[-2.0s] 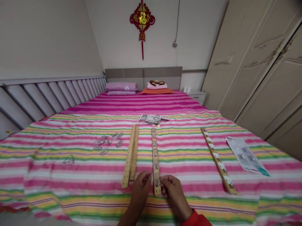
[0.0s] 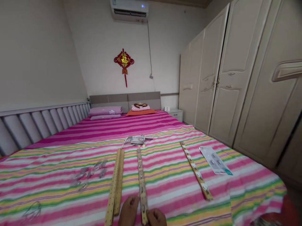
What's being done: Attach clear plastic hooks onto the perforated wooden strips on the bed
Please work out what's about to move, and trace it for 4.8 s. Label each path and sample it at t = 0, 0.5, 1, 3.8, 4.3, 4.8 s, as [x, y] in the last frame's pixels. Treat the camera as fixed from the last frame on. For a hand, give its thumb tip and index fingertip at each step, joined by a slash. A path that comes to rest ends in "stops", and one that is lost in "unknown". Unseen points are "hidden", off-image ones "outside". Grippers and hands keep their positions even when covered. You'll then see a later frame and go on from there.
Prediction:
wooden strip lined with clear hooks: hidden [165, 173] [187, 170] [190, 164] stops
perforated wooden strip: [119, 180] [119, 180] [119, 180] hidden [137, 179] [137, 179]
perforated wooden strip: [114, 183] [114, 183] [114, 183] [112, 180] [112, 176] [112, 176]
clear plastic hook: hidden hidden hidden [102, 173] [101, 175] [98, 179]
left hand: [139, 193]/[140, 202] [140, 195]/[139, 201] [139, 197]/[139, 202] [111, 204]/[112, 199] [102, 176]/[100, 176] [100, 176]/[98, 183]

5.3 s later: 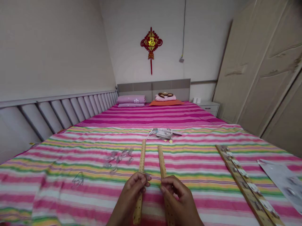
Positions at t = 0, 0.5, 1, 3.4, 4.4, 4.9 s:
clear plastic hook: [148, 180] [166, 180] [166, 171] [161, 149] stops
left hand: [146, 177]/[144, 182] [167, 183]/[168, 188] [165, 171]/[163, 171] [162, 151]/[162, 148] [160, 154]/[159, 151] [131, 160]/[131, 162]
right hand: [161, 186]/[161, 184] [170, 181]/[169, 181] [169, 173]/[168, 175] [162, 150]/[159, 147] [164, 161]/[165, 158] [168, 177]/[169, 174]

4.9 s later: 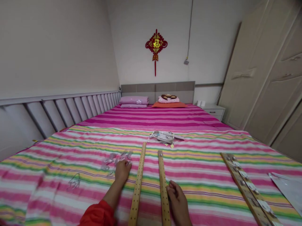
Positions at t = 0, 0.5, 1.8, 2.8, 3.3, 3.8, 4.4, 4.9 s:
clear plastic hook: [127, 162] [130, 164] [166, 191] [162, 198] [161, 197] [163, 185] [167, 183] [164, 169]
left hand: [130, 163]/[130, 166] [130, 161]/[130, 163] [165, 188]/[166, 188] [158, 194]/[158, 188] [159, 192]/[159, 188] [163, 192]/[159, 188] [165, 189]/[164, 188] [164, 167]/[162, 169]
right hand: [168, 185]/[169, 182] [169, 185]/[170, 182] [173, 191]/[169, 183] [168, 194]/[168, 193] [168, 191]/[166, 193] [170, 188]/[169, 186] [172, 182]/[172, 187] [166, 166]/[167, 168]

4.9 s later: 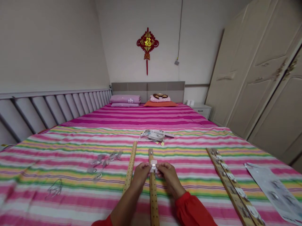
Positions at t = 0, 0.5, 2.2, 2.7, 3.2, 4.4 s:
right hand: [156, 163]/[157, 166] [154, 158]/[155, 159] [154, 159]/[155, 160] [154, 162]/[155, 160] [155, 167]/[155, 165] [157, 171]/[157, 174]

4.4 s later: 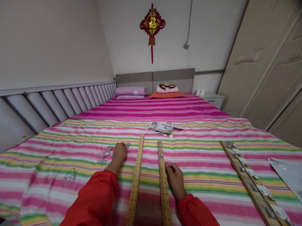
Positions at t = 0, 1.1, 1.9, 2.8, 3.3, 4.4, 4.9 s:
clear plastic hook: [127, 145] [126, 153] [162, 185] [169, 187] [164, 174] [162, 166] [163, 166]
left hand: [126, 146]/[128, 147] [127, 152]/[126, 151] [160, 181]/[160, 182] [162, 183]/[164, 180] [162, 172]/[162, 173] [160, 165]/[159, 166] [160, 166]/[161, 162]
right hand: [166, 164]/[166, 167] [167, 164]/[167, 165] [167, 183]/[165, 178] [175, 183]/[175, 189] [168, 170]/[170, 174] [165, 162]/[167, 164] [165, 163]/[165, 162]

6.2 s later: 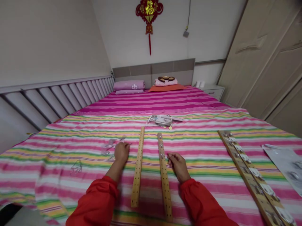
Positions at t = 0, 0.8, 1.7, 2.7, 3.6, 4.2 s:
clear plastic hook: [129, 144] [154, 167] [164, 171] stops
left hand: [130, 144]/[130, 146] [153, 164]/[153, 163] [161, 169]/[163, 167] [160, 165]/[160, 162] [165, 170]/[166, 161] [110, 162]/[109, 155]
right hand: [168, 153]/[168, 155] [170, 163]/[169, 164] [166, 166]/[167, 167] [165, 163]/[167, 165] [165, 172]/[164, 163] [169, 168]/[167, 166]

